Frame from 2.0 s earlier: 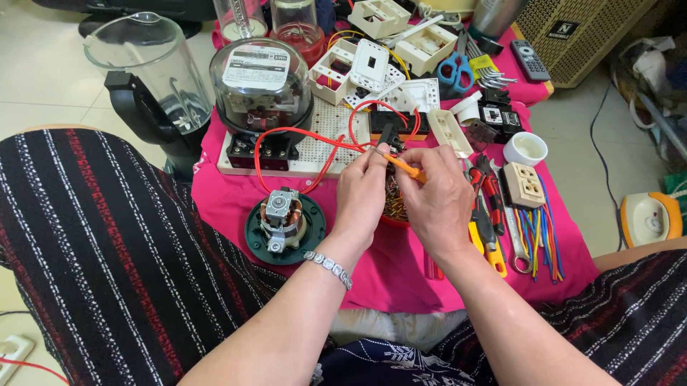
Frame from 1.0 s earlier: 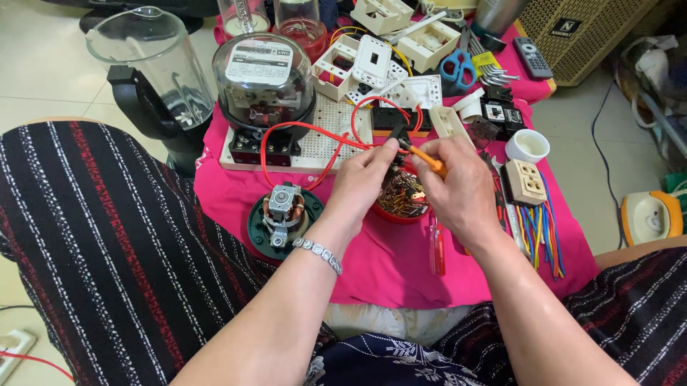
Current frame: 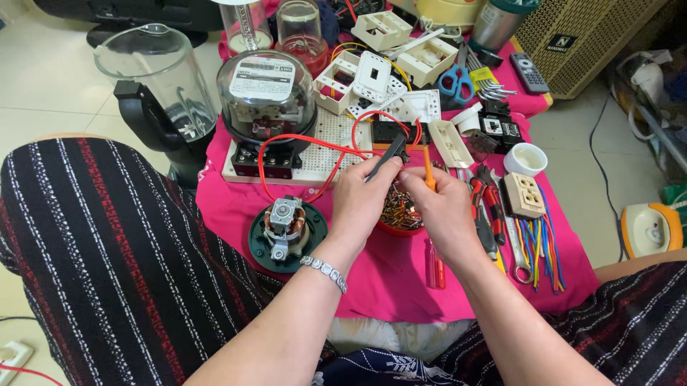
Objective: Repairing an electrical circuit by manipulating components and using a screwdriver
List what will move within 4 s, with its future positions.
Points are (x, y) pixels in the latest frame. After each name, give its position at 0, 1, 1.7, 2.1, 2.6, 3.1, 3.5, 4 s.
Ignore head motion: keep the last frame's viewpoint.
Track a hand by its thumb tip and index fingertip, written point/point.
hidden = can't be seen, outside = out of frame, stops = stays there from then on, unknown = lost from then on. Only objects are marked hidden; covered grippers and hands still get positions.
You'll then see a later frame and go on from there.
left hand: (400, 161)/(401, 174) (402, 165)/(393, 164) (399, 161)/(394, 161) (399, 160)/(396, 161) (399, 162)/(400, 164) (396, 160)/(394, 163) (397, 161)/(396, 159) (392, 158)/(391, 158)
right hand: (403, 176)/(398, 178) (406, 174)/(410, 183) (418, 172)/(408, 175) (418, 162)/(409, 175) (402, 178)/(408, 169) (407, 175)/(407, 173) (408, 176)/(408, 178) (408, 175)/(404, 190)

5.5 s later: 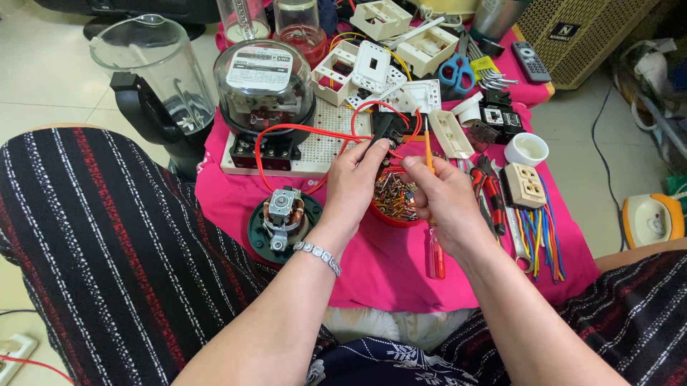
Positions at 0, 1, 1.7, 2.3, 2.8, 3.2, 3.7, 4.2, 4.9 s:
black electrical socket block: (385, 133) (387, 140) (385, 129) (388, 131) (387, 132) (387, 132) (382, 128) (379, 141) (357, 137)
orange tester screwdriver: (429, 168) (423, 183) (427, 174) (431, 157) (433, 161) (430, 170) (434, 170) (433, 162) (457, 186)
red electrical wire: (292, 127) (296, 127) (296, 123) (299, 123) (298, 125) (298, 124) (293, 123) (291, 124) (278, 125)
left hand: (385, 145)/(389, 148) (400, 147)/(401, 156) (388, 139)/(392, 139) (396, 141)/(394, 138) (391, 136)/(390, 133) (392, 138)/(391, 135) (385, 134)/(385, 132) (367, 131)/(373, 137) (354, 123)/(338, 126)
right hand: (411, 162)/(408, 169) (405, 157)/(398, 164) (402, 155)/(395, 170) (414, 151)/(405, 158) (415, 148)/(402, 162) (410, 155)/(403, 168) (422, 151)/(408, 164) (416, 166)/(415, 149) (453, 181)/(457, 167)

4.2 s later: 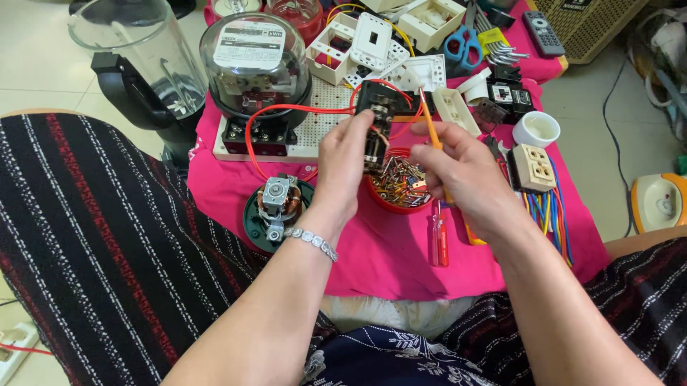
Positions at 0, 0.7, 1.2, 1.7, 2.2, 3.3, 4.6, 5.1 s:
black electrical socket block: (378, 123) (354, 119) (353, 121) (352, 120) (348, 113) (347, 107) stops
orange tester screwdriver: (436, 145) (463, 172) (454, 186) (463, 192) stops
long red-handled screwdriver: (438, 214) (438, 214) (438, 214) (438, 214) (484, 182) (458, 202) (465, 202) (461, 195)
red electrical wire: (283, 106) (268, 107) (267, 112) (265, 112) (266, 111) (267, 109) stops
left hand: (365, 113)/(372, 119) (350, 103)/(334, 108) (350, 110)/(337, 113) (349, 113)/(348, 110) (347, 116)/(352, 109) (346, 116)/(349, 108) (350, 116)/(358, 114) (350, 114)/(354, 113)
right hand: (417, 150)/(416, 132) (457, 165)/(462, 150) (453, 182)/(462, 163) (430, 224)/(448, 193) (470, 197)/(470, 163) (463, 189)/(441, 186) (449, 206)/(456, 207) (454, 201)/(456, 206)

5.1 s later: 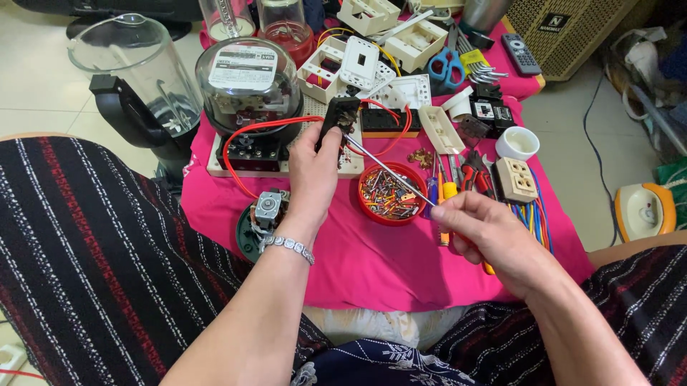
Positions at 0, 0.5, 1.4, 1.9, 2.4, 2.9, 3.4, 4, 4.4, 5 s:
left hand: (338, 132)/(342, 131) (339, 133)/(343, 131) (340, 133)/(345, 131) (338, 133)/(343, 130) (337, 133)/(344, 131) (341, 132)/(348, 131) (324, 124)/(323, 119) (328, 125)/(329, 123) (335, 123)/(327, 117) (332, 121)/(326, 110)
right hand: (439, 213)/(442, 218) (435, 211)/(439, 220) (437, 211)/(441, 209) (440, 205)/(433, 207) (441, 206)/(425, 203) (447, 207)/(424, 200) (442, 199)/(424, 194) (440, 198)/(422, 193) (436, 199)/(413, 202) (447, 198)/(415, 203)

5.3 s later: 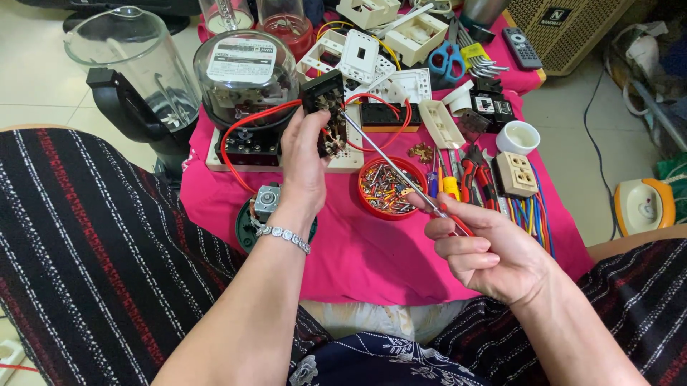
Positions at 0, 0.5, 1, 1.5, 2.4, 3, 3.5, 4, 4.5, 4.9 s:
black electrical socket block: (326, 112) (330, 111) (333, 114) (347, 117) (365, 124) (372, 131) (365, 125) (354, 127) stops
long red-handled screwdriver: (429, 203) (436, 201) (435, 203) (431, 216) (436, 229) (439, 240) (437, 240) (432, 241) (419, 242) (419, 242)
red electrical wire: (257, 116) (259, 113) (262, 115) (266, 114) (276, 112) (280, 110) (274, 114) (266, 123) (272, 135) (272, 135)
left hand: (332, 110)/(328, 96) (336, 115)/(340, 113) (337, 117)/(341, 119) (351, 124)/(353, 128) (368, 136)/(367, 146) (378, 140)/(371, 156) (364, 132)/(367, 144) (349, 109)/(341, 119) (334, 118)/(362, 120) (332, 113)/(363, 114)
right hand: (449, 196)/(419, 197) (445, 190)/(425, 186) (443, 196)/(424, 219) (433, 206)/(417, 221) (422, 206)/(410, 216) (416, 206)/(413, 206) (419, 202)/(418, 203) (429, 203)/(433, 193) (452, 197)/(448, 186) (438, 216)/(441, 191)

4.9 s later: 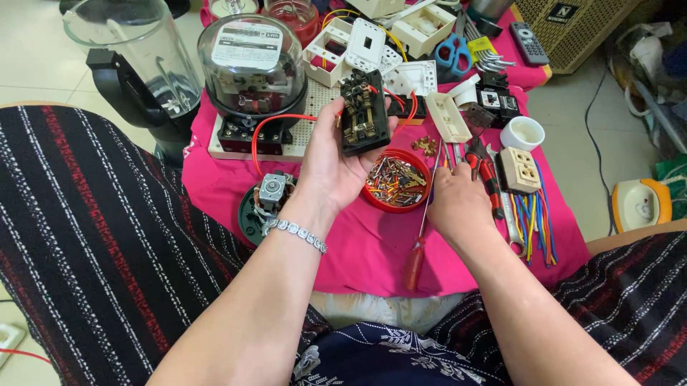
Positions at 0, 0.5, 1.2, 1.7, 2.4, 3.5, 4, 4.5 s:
black electrical socket block: (364, 113) (370, 114) (364, 115) (364, 117) (388, 128) (394, 134) (390, 134) (395, 140)
orange tester screwdriver: (451, 169) (451, 169) (446, 210) (458, 169) (449, 177) (453, 177) (465, 183) (463, 178)
red electrical wire: (278, 117) (275, 107) (273, 105) (272, 105) (290, 106) (298, 102) stops
left hand: (340, 95)/(371, 98) (351, 98)/(365, 108) (351, 100)/(354, 110) (352, 102)/(355, 107) (382, 112)/(382, 111) (384, 116)/(382, 122) (389, 120)/(390, 116) (389, 123)/(389, 124)
right hand: (441, 205)/(445, 180) (442, 208)/(442, 168) (437, 208)/(441, 184) (454, 177)/(449, 153) (430, 149)/(424, 125) (430, 151)/(418, 119) (437, 154)/(419, 121) (436, 159)/(421, 126)

